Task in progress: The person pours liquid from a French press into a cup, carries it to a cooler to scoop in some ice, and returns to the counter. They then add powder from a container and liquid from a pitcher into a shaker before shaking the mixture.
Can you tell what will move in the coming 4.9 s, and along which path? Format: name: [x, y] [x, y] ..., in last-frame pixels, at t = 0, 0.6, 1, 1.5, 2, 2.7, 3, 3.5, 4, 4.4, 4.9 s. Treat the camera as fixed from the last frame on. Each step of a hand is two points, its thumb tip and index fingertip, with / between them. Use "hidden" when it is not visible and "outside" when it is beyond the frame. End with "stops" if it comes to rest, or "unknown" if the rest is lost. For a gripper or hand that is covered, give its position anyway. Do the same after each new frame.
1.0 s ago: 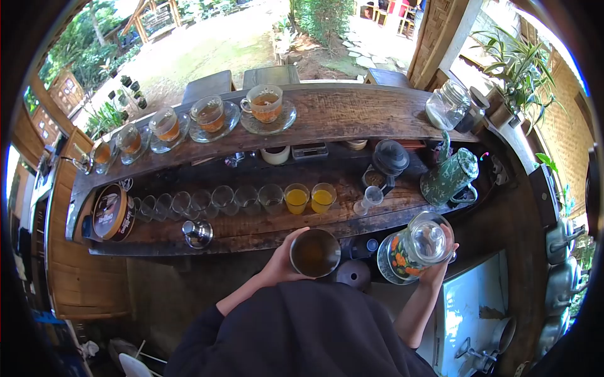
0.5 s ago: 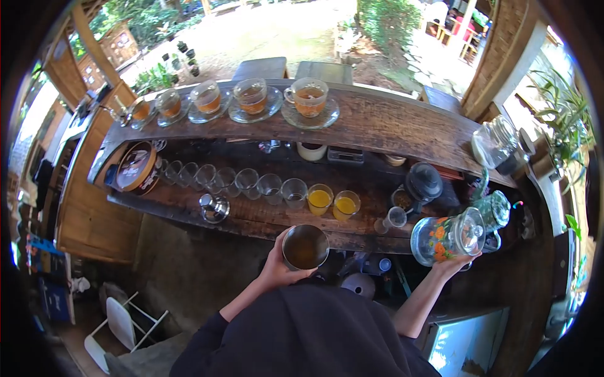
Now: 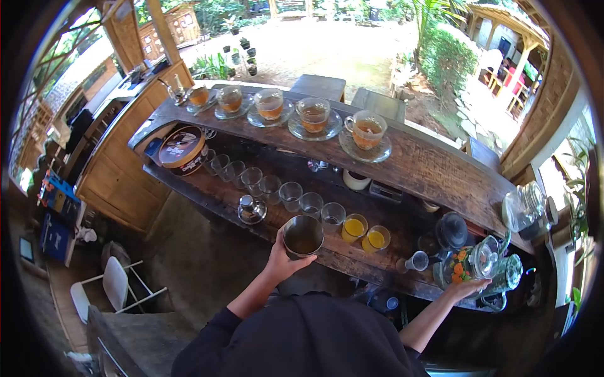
glass pitcher with orange fruit print: [466, 266] [477, 257] [465, 262] stops
steel shaker cup: [303, 237] [250, 213] [242, 213] [215, 228] [227, 198] [227, 198] [227, 198] [247, 205] [265, 210] [264, 217] [267, 217]
domed steel shaker lid: [251, 211] [251, 211] [251, 211] [251, 211] [251, 211] [243, 222] [239, 219] [261, 203] [303, 211] [301, 217] [300, 215]
small steel shaker cap: [246, 202] [246, 202] [246, 202] [246, 202] [238, 183] [231, 207] [228, 205] [252, 183] [309, 200] [303, 207] [301, 207]
left hand: [314, 259]/[295, 223] [297, 242]/[279, 204] [288, 243]/[273, 204] [271, 252]/[264, 222] [270, 249]/[267, 221] [244, 231]/[226, 202] [238, 228]/[223, 197] [240, 222]/[226, 160] [271, 244]/[270, 188] [287, 240]/[286, 197] [286, 238]/[286, 197]
right hand: [490, 281]/[488, 275] [489, 278]/[488, 273] [459, 300]/[464, 291] [236, 205]/[235, 185] [224, 190]/[228, 172] [221, 211]/[223, 196] [215, 210]/[214, 193] [219, 212]/[234, 165] [274, 220]/[295, 184] [268, 223]/[283, 190] [267, 223]/[283, 191]

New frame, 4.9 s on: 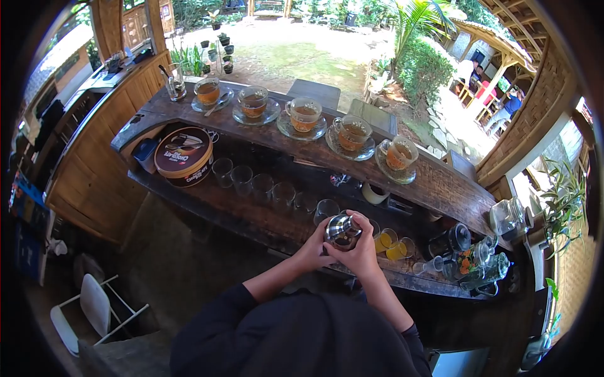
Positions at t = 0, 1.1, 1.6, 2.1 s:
steel shaker cup: [337, 242] [345, 240] [353, 243] [351, 236]
left hand: [342, 258]/[337, 217] [335, 244]/[341, 210] [365, 244]/[366, 217] [359, 236]/[363, 212]

